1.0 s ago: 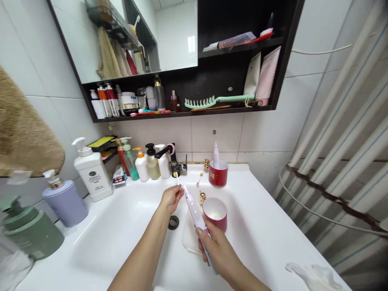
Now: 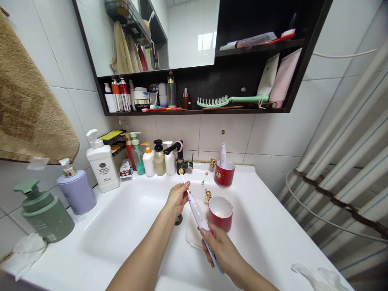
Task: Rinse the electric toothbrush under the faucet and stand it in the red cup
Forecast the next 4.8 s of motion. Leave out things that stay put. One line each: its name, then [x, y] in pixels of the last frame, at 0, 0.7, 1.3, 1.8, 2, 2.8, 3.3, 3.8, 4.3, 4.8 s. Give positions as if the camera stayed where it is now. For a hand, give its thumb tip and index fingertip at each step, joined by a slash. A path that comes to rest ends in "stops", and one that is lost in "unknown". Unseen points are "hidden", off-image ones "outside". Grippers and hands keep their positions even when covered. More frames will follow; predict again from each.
pink electric toothbrush with cartoon print: [202, 226] [206, 226] [206, 226] [207, 225] [207, 225] [208, 224] [209, 226] [226, 183] [231, 193] [257, 167]
red cup with gold ornament: [220, 214] [220, 214] [220, 214] [220, 214] [220, 214] [220, 214] [220, 214] [222, 219] [233, 221] [255, 191]
toothbrush head with yellowish bristles: [182, 176] [187, 173] [188, 173] [189, 172] [189, 172] [191, 173] [192, 173] [235, 140] [235, 161] [264, 141]
left hand: [191, 182]/[186, 187] [193, 184]/[194, 187] [194, 184]/[195, 187] [195, 184]/[196, 187] [195, 185]/[197, 187] [198, 187]/[200, 190] [199, 186]/[201, 190] [216, 212]/[217, 207] [229, 221]/[235, 217] [255, 188]/[259, 184]
right hand: [201, 228]/[201, 236] [205, 222]/[202, 231] [205, 222]/[203, 231] [205, 223]/[203, 231] [205, 223]/[204, 232] [205, 221]/[205, 230] [205, 221]/[202, 227] [221, 184]/[220, 180] [229, 193]/[226, 195] [254, 169]/[252, 170]

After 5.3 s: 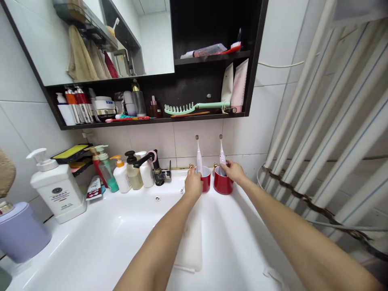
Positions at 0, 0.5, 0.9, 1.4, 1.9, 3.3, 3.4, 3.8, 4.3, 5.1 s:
pink and blue electric toothbrush: [199, 162] [193, 202] [194, 201] [182, 256] [180, 249] [180, 250] [180, 251] [182, 248] [184, 239] [187, 243]
red cup with gold ornament: [203, 180] [198, 233] [192, 231] [192, 222] stops
toothbrush head with bright yellow bristles: [184, 184] [184, 184] [184, 184] [184, 184] [184, 184] [184, 184] [184, 184] [184, 184] [184, 184] [166, 186]
toothbrush head with dark bristles: [197, 141] [190, 172] [203, 159] [161, 193] [154, 194] [153, 196] [152, 196] [167, 187] [177, 182] [175, 183]
left hand: [201, 182]/[203, 177] [192, 237]/[198, 234] [187, 243]/[194, 235] [165, 207]/[171, 208] [162, 206]/[164, 208] [159, 206]/[161, 207] [157, 205]/[159, 206] [172, 198]/[171, 200] [179, 186]/[177, 187] [172, 195]/[169, 200]
right hand: [222, 163]/[223, 161] [190, 205]/[190, 207] [192, 195]/[192, 193] [172, 237]/[172, 249] [171, 242]/[170, 245] [172, 245]/[170, 249] [171, 247]/[170, 248] [174, 240]/[172, 240] [178, 236]/[175, 231] [181, 236]/[177, 235]

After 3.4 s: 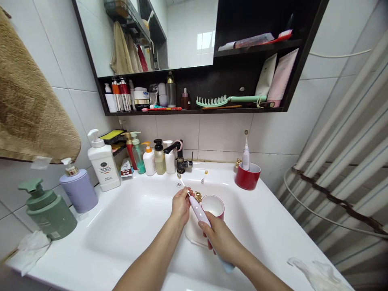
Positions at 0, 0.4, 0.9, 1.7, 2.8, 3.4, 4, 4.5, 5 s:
pink and blue electric toothbrush: [207, 227] [211, 224] [214, 216] [215, 222] [209, 228] [211, 226] [210, 224] [215, 183] [215, 187]
toothbrush head with bright yellow bristles: [205, 175] [205, 175] [205, 175] [192, 173] [185, 177] [189, 177] [192, 174] [233, 142] [216, 157]
toothbrush head with dark bristles: [181, 179] [192, 174] [199, 172] stops
left hand: [186, 187]/[188, 188] [197, 184]/[196, 186] [201, 175]/[200, 176] [199, 181]/[196, 185] [194, 185]/[191, 189] [197, 187]/[196, 189] [200, 185]/[199, 189] [203, 203]/[203, 198] [216, 208]/[213, 206]
right hand: [201, 222]/[199, 223] [205, 216]/[201, 217] [209, 213]/[204, 210] [210, 214]/[205, 214] [203, 221]/[199, 221] [203, 218]/[200, 216] [203, 215]/[201, 217] [213, 179]/[212, 178] [213, 186]/[212, 188]

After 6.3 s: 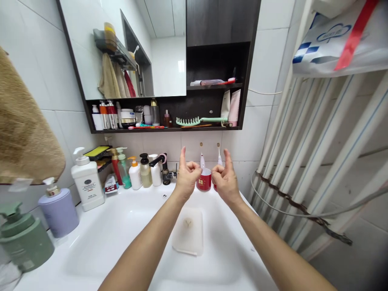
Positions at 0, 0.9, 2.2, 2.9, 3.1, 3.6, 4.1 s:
pink electric toothbrush with cartoon print: [219, 162] [219, 166] [192, 205] [184, 220] [183, 221] stops
red cup with gold ornament: [216, 185] [221, 181] [199, 218] [199, 214] stops
toothbrush head with yellowish bristles: [218, 147] [218, 147] [184, 177] [163, 183] [163, 186] stops
left hand: [202, 169]/[183, 149] [187, 191]/[195, 211] [192, 194]/[193, 193] [170, 190]/[173, 192] [169, 193]/[171, 195] [168, 195]/[169, 196] [167, 195]/[169, 197]
right hand: [212, 172]/[225, 152] [212, 173]/[213, 182] [198, 221]/[198, 223] [185, 221]/[184, 228] [184, 223]/[184, 230] [181, 224]/[183, 232] [181, 225]/[183, 234]

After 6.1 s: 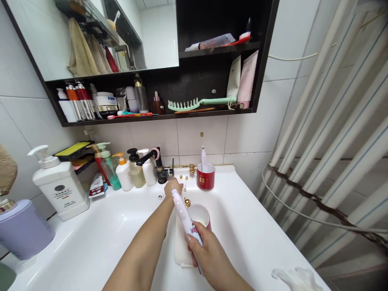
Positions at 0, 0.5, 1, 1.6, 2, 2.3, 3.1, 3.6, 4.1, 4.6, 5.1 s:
pink electric toothbrush with cartoon print: [187, 223] [184, 232] [179, 241] [180, 240] [179, 239] [181, 238] [181, 238] [200, 198] [206, 200] [232, 170] [226, 158]
red cup with gold ornament: [199, 219] [199, 219] [199, 219] [199, 219] [199, 219] [199, 219] [199, 219] [202, 231] [211, 229] [234, 193] [225, 180]
toothbrush head with dark bristles: [181, 179] [157, 185] [151, 192] [152, 191] [154, 190] [155, 190] [158, 188] [205, 158] [207, 164] [228, 142] [225, 136]
left hand: [182, 185]/[178, 185] [164, 193]/[162, 197] [157, 198]/[155, 202] [162, 198]/[162, 205] [162, 198]/[165, 204] [163, 199]/[167, 203] [170, 201]/[172, 208] [195, 235]/[194, 220] [208, 233]/[208, 229] [236, 192]/[237, 190] [212, 181]/[212, 172]
right hand: [186, 234]/[183, 231] [183, 242]/[183, 250] [174, 253]/[176, 262] [175, 251]/[178, 260] [175, 250]/[178, 260] [176, 251]/[176, 254] [173, 252]/[173, 242] [194, 198]/[194, 193] [204, 203]/[201, 203] [230, 172]/[228, 173] [227, 166]/[227, 168]

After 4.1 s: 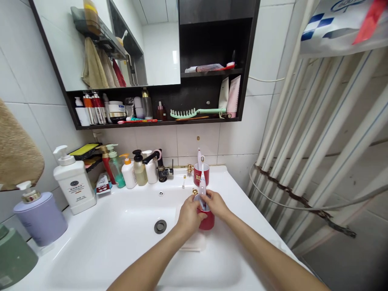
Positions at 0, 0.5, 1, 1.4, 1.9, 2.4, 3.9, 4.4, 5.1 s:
pink electric toothbrush with cartoon print: [202, 194] [224, 169] [219, 159] [219, 159] [218, 162] stops
pink and blue electric toothbrush: [199, 160] [199, 160] [202, 159] [199, 171] [195, 192] [203, 182] hidden [181, 232] [184, 219]
red cup with gold ornament: [206, 217] [226, 188] [219, 178] [222, 182] [221, 178] stops
red cup with gold ornament: [201, 175] [201, 175] [204, 175] [202, 190] [199, 218] [200, 217] [197, 212] stops
toothbrush head with bright yellow bristles: [198, 141] [198, 141] [199, 141] [194, 147] [188, 165] [205, 138] [160, 186] [154, 185] [180, 179]
toothbrush head with dark bristles: [202, 162] [220, 145] [218, 139] [217, 141] stops
left hand: [204, 216]/[204, 213] [226, 185]/[227, 183] [207, 177]/[207, 170] [202, 194]/[199, 187] [201, 223]/[197, 217] [197, 221]/[199, 210] [167, 193]/[168, 194] [160, 191]/[162, 193] [180, 180]/[179, 181]
right hand: [201, 194]/[198, 194] [222, 170]/[220, 171] [220, 165]/[219, 167] [222, 169]/[221, 167] [192, 202]/[197, 198] [202, 175]/[200, 175] unknown

